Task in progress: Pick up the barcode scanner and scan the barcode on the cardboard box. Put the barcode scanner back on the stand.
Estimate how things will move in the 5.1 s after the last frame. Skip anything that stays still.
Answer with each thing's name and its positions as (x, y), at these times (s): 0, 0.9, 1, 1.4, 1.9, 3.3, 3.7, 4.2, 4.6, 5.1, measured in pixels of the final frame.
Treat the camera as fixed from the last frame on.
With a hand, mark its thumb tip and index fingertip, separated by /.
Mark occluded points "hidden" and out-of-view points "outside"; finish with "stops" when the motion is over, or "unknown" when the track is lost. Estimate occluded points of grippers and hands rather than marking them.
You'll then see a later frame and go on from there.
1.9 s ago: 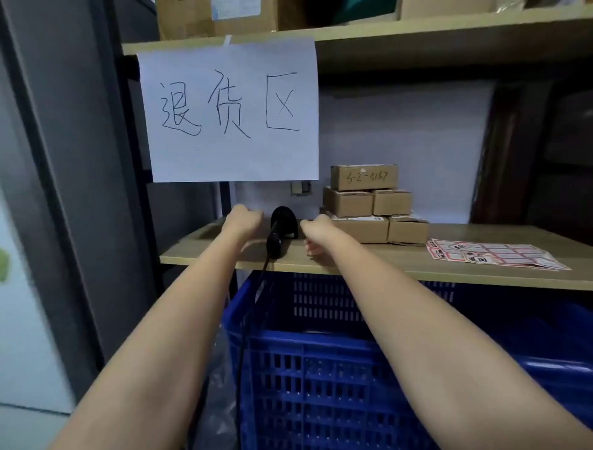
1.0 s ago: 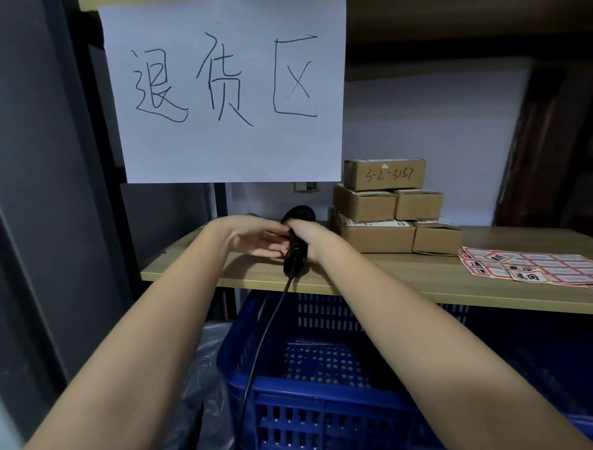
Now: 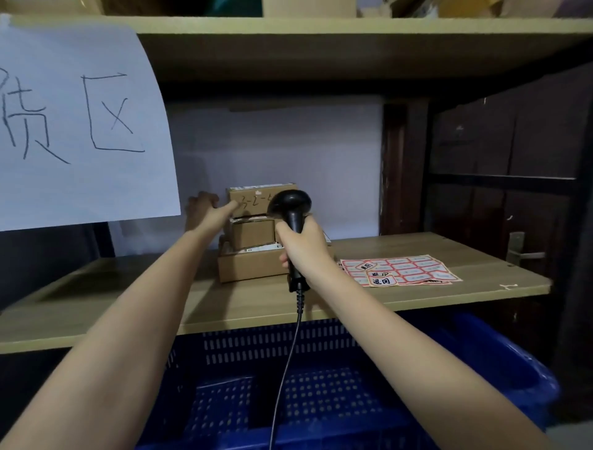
black barcode scanner: (294, 232) (318, 229) (318, 230) (336, 219) (343, 230) (332, 246) (340, 233) (338, 232) (264, 255) (176, 264)
cardboard box marked 3-2-5187: (258, 200) (264, 198) (264, 197) (261, 192) (266, 228) (273, 247) (287, 266) (289, 278) (257, 282) (257, 282)
left hand: (244, 194)/(227, 211) (262, 198)/(249, 201) (261, 200)/(248, 196) (252, 216)/(238, 177) (246, 255)/(241, 194) (264, 268)/(261, 202) (270, 277)/(257, 243) (279, 293)/(261, 269) (222, 246)/(219, 237) (173, 262)/(177, 271)
right hand: (279, 223)/(286, 228) (304, 223)/(311, 226) (304, 224)/(312, 226) (321, 221)/(324, 217) (325, 246)/(332, 239) (322, 264)/(322, 265) (324, 245)/(325, 248) (315, 230)/(323, 243) (256, 243)/(250, 253) (171, 243)/(178, 253)

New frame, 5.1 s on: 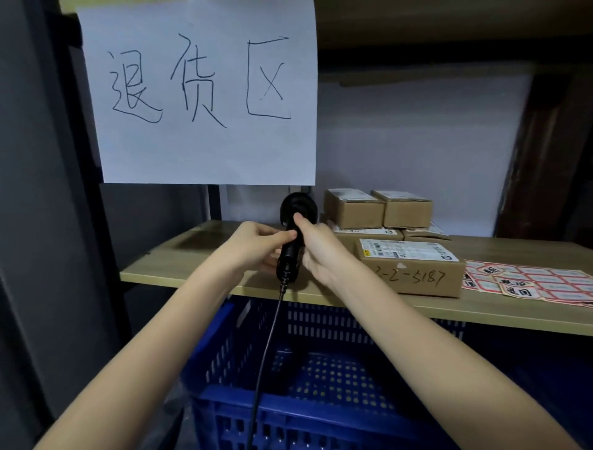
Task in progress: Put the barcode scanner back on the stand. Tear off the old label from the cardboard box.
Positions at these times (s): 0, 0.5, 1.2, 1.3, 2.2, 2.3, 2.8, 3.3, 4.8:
black barcode scanner: (294, 234) (276, 235) (274, 240) (273, 243) (278, 240) stops
cardboard box marked 3-2-5187: (410, 266) (410, 266) (410, 266) (410, 266) (410, 266) (410, 266) (440, 273) (448, 286) (432, 276)
left hand: (297, 232)/(295, 241) (277, 230)/(267, 239) (271, 222)/(259, 234) (272, 222)/(263, 234) (342, 222)/(338, 217) (363, 234)/(353, 223) (418, 260)/(435, 240) (444, 307)/(435, 265) (412, 276)/(404, 252)
right hand: (290, 213)/(290, 224) (277, 230)/(285, 231) (279, 231)/(286, 233) (279, 231)/(288, 234) (366, 196)/(359, 200) (413, 198)/(396, 202) (450, 244)/(432, 247) (463, 272)/(440, 259) (517, 286)/(542, 301)

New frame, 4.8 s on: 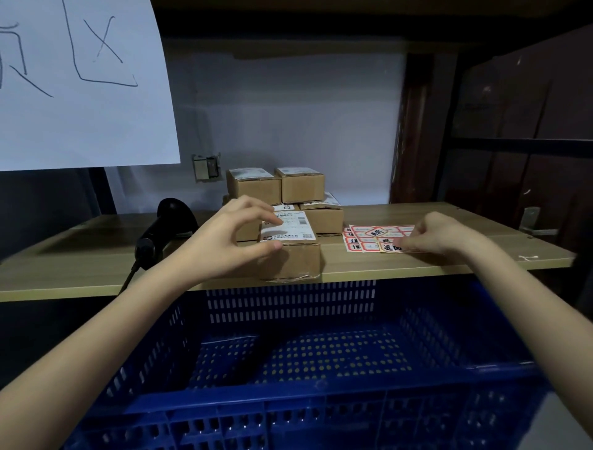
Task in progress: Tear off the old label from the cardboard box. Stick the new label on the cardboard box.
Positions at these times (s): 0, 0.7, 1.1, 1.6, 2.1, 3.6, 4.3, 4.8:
cardboard box marked 3-2-5187: (290, 244) (273, 257) stops
red-bordered label with handwritten characters: (392, 245) (379, 221) (316, 227) (298, 231) (296, 230) (313, 213) (287, 252) (291, 264)
left hand: (286, 247)/(285, 225) (297, 242)/(295, 232) (308, 230)/(311, 242) (287, 237)/(294, 249) (285, 238)/(297, 241) (213, 249)/(195, 255) (279, 231)/(272, 262) (276, 261)/(273, 267)
right hand: (391, 244)/(410, 253) (379, 222)/(386, 222) (317, 224)/(321, 222) (288, 233)/(300, 229) (283, 239)/(292, 235) (326, 208)/(326, 219) (291, 243)/(302, 257) (302, 243)/(305, 236)

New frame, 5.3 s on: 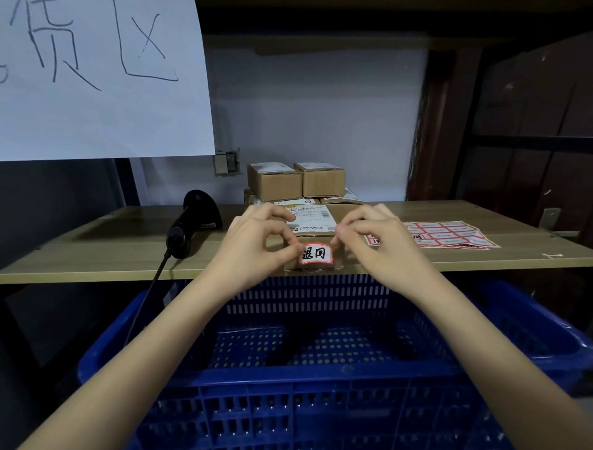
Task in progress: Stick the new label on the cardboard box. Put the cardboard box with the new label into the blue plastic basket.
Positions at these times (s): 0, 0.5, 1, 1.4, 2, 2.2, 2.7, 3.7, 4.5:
cardboard box marked 3-2-5187: (313, 235) (313, 235) (311, 232) (312, 234) (313, 233) (313, 233) (310, 237) (446, 289) (443, 326)
red-bordered label with handwritten characters: (315, 253) (317, 251) (317, 247) (317, 247) (317, 247) (316, 245) (313, 247) (454, 324) (451, 339)
left hand: (307, 245)/(298, 251) (308, 242)/(302, 248) (306, 241)/(296, 247) (307, 243)/(291, 248) (313, 244)/(306, 229) (315, 250)/(304, 230) (274, 209)/(277, 207) (430, 283)/(437, 269) (427, 314)/(425, 315)
right hand: (332, 228)/(327, 246) (328, 238)/(331, 245) (327, 239)/(332, 243) (329, 239)/(337, 242) (321, 244)/(324, 228) (314, 247)/(324, 226) (349, 213)/(340, 209) (487, 288)/(471, 269) (461, 309)/(453, 320)

